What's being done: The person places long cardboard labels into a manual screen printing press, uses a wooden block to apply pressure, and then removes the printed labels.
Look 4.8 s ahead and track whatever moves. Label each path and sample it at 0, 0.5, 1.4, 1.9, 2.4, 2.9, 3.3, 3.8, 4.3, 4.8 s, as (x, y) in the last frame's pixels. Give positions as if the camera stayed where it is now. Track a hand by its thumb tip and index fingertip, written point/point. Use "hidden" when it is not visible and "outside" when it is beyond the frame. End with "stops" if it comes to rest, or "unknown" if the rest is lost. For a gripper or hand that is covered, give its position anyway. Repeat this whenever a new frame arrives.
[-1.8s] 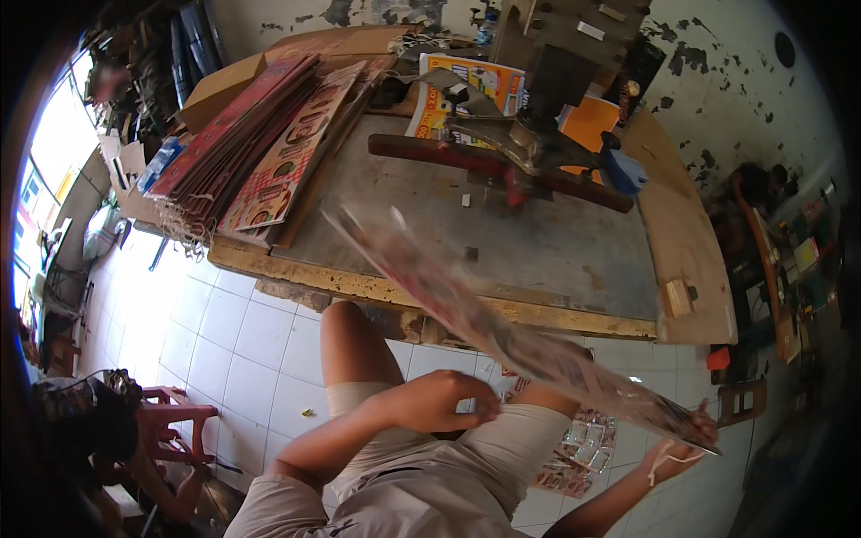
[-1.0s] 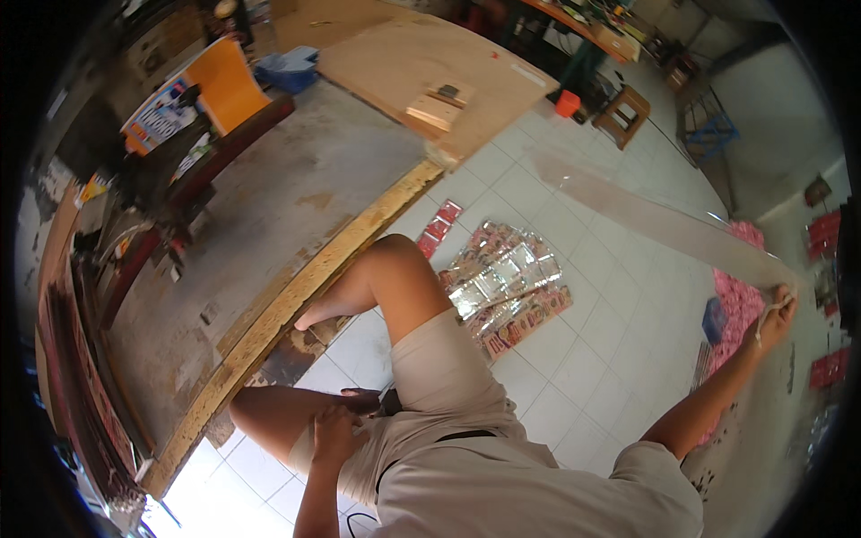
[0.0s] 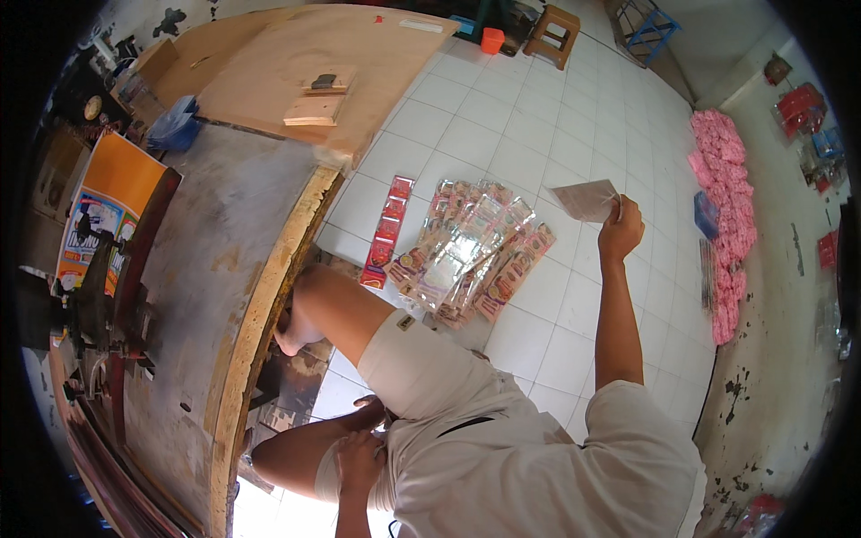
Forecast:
long printed cardboard label with plastic pockets: (585, 202) (574, 233) (594, 238) (602, 234) (601, 239) (610, 229) (539, 267) (525, 277) stops
left hand: (383, 452)/(378, 444) (385, 454)/(377, 445) (383, 451)/(377, 443) (374, 439)/(368, 433) (383, 446)/(380, 437) (383, 444)/(378, 435) (380, 441)/(375, 437) (322, 455)/(311, 440) (237, 439)/(221, 429) (202, 480)/(186, 475)
right hand: (615, 202)/(619, 196) (614, 223)/(617, 216) (628, 231)/(633, 225) (638, 226)/(643, 221) (639, 230)/(644, 223) (648, 223)/(653, 217) (529, 293)/(535, 278) (429, 297)/(426, 286) (255, 386)/(228, 364) (358, 277)/(353, 241)

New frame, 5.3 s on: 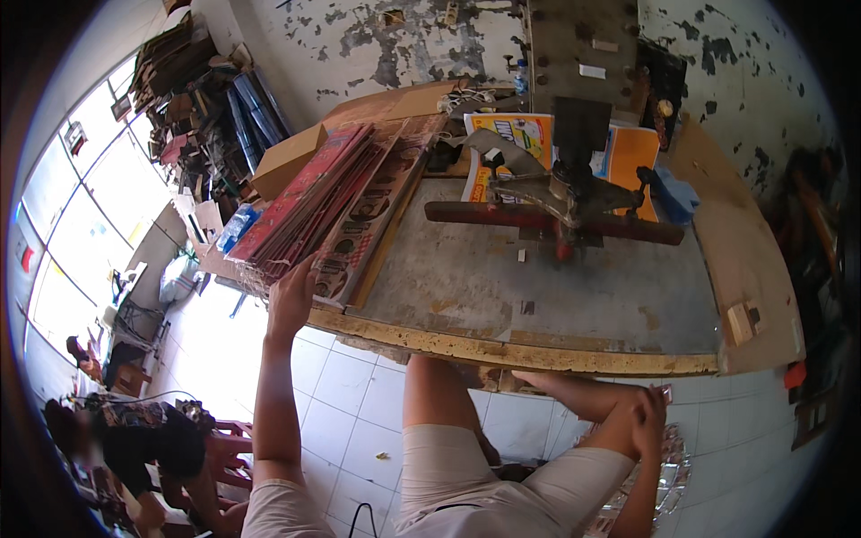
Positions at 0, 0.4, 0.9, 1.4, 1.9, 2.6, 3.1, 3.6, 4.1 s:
long printed Mahsuri cardboard label: (363, 215) (343, 197) (299, 182) (307, 128) (243, 319) (267, 175) (216, 283) (360, 448) (617, 407)
left hand: (313, 273)/(313, 254) (287, 255)/(285, 244) (218, 214)/(216, 205) (209, 166)/(205, 160) (98, 316)/(93, 305) (127, 152)/(119, 166) (82, 291)/(77, 294) (282, 228)/(275, 213) (497, 298)/(492, 274)
right hand: (634, 411)/(638, 399) (641, 423)/(652, 404) (585, 443)/(595, 424) (542, 469)/(546, 450) (589, 478)/(600, 418) (518, 475)/(520, 445) (537, 473)/(543, 443) (543, 510)/(535, 473) (625, 506)/(645, 467)

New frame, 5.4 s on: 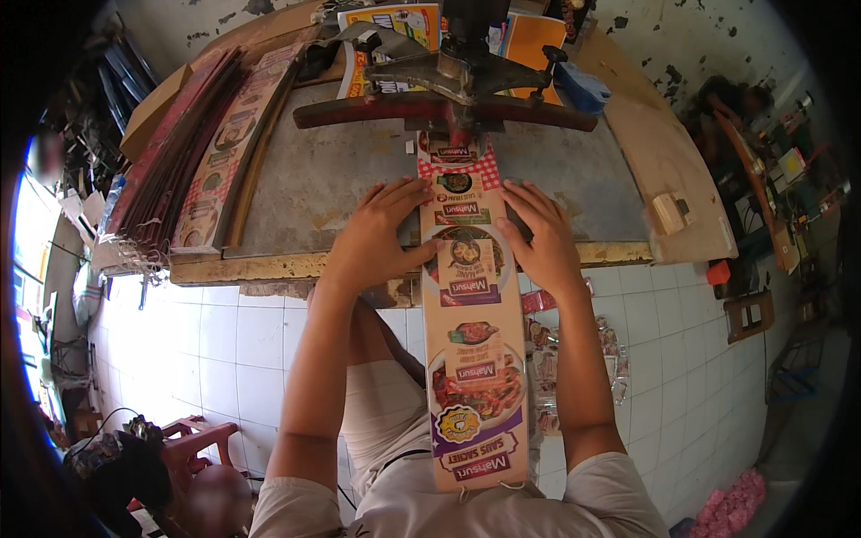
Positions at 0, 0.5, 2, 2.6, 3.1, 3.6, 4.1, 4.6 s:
wooden block: (670, 211) (670, 211) (670, 211) (669, 208) (522, 230) (491, 251) stops
small clear plastic piece: hidden hidden hidden hidden hidden (595, 231) (623, 182) (631, 199)
left hand: (434, 244)/(428, 192) (433, 245)/(426, 192) (434, 245)/(426, 193) (433, 245)/(424, 195) (430, 237)/(423, 197) (423, 224)/(419, 194) (414, 221)/(408, 182) (415, 225)/(409, 190)
right hand: (498, 223)/(505, 192) (497, 224)/(505, 193) (541, 215)/(550, 189) (648, 210)/(657, 199) (526, 284)/(519, 253) (593, 240)/(599, 226) (630, 191)/(635, 176) (642, 196)/(645, 184)

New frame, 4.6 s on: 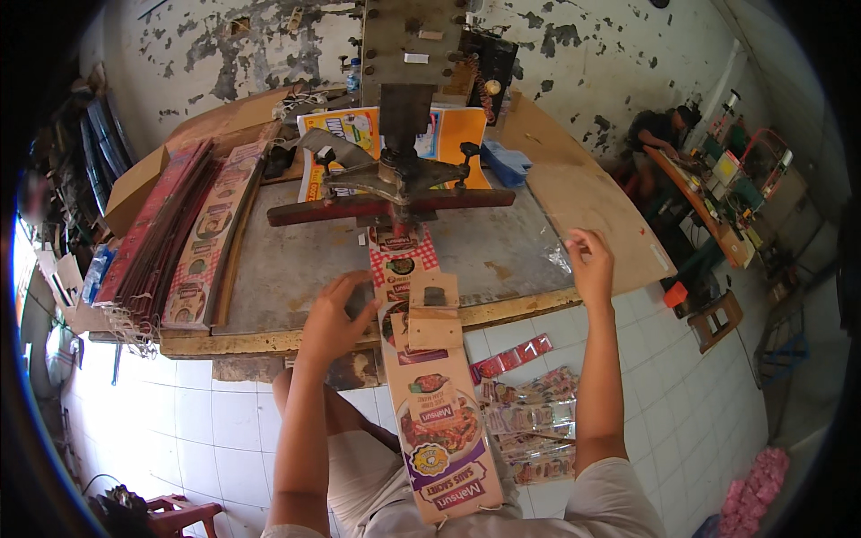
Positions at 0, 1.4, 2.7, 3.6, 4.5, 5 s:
small clear plastic piece: (558, 254) (437, 266) (407, 262) hidden hidden hidden
left hand: (375, 303)/(368, 275) (447, 278)/(440, 267) (396, 279)/(401, 270) (434, 361)/(419, 290) (433, 362)/(410, 306) (432, 361)/(407, 308)
right hand: (567, 249)/(568, 239) (503, 267)/(509, 242) (484, 272)/(486, 250) (459, 356)/(454, 289) (452, 359)/(451, 297) (451, 358)/(449, 297)

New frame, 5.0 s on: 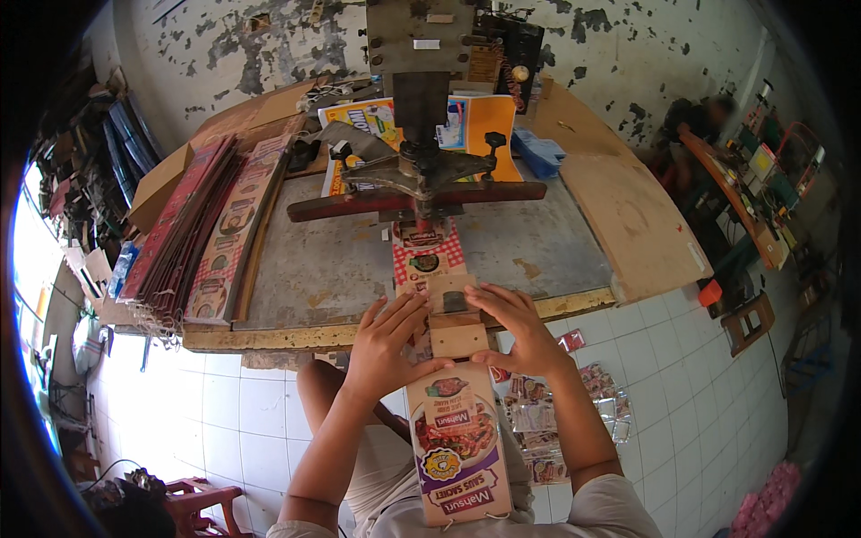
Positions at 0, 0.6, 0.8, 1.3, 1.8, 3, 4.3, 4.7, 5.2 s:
wooden block: (456, 317) (458, 318) (458, 320) (460, 315) (457, 311) (424, 247) stops
left hand: (450, 363)/(427, 308) (448, 364)/(423, 304) (425, 352)/(402, 298) (391, 329)/(388, 295) (403, 335)/(398, 299) (411, 335)/(403, 297) (405, 338)/(400, 300) stops
right hand: (471, 361)/(470, 297) (469, 361)/(469, 299) (463, 361)/(467, 310) (465, 358)/(457, 328) (460, 356)/(456, 323) (431, 272)/(428, 249) (454, 248)/(461, 236) (455, 259)/(455, 238) (454, 257)/(454, 240)

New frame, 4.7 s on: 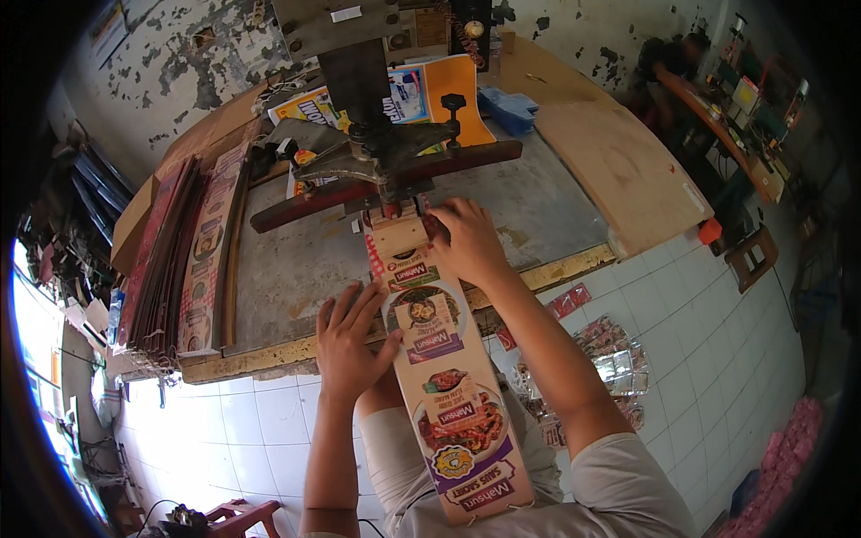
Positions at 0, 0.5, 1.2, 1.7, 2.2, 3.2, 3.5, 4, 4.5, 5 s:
wooden block: (400, 233) (400, 232) (403, 232) (406, 232) (576, 220) (627, 194) stops
left hand: (391, 334)/(381, 294) (391, 332)/(382, 292) (405, 329)/(387, 291) (402, 330)/(388, 292) (384, 364)/(361, 339) (388, 357)/(363, 341) (389, 356)/(364, 341) (380, 357)/(354, 341) stops
right hand: (437, 237)/(433, 214) (436, 235)/(432, 217) (423, 247)/(415, 228) (423, 251)/(418, 227) (589, 254)/(596, 236) (633, 212)/(641, 194) (634, 214)/(642, 196) (629, 214)/(640, 196) stops

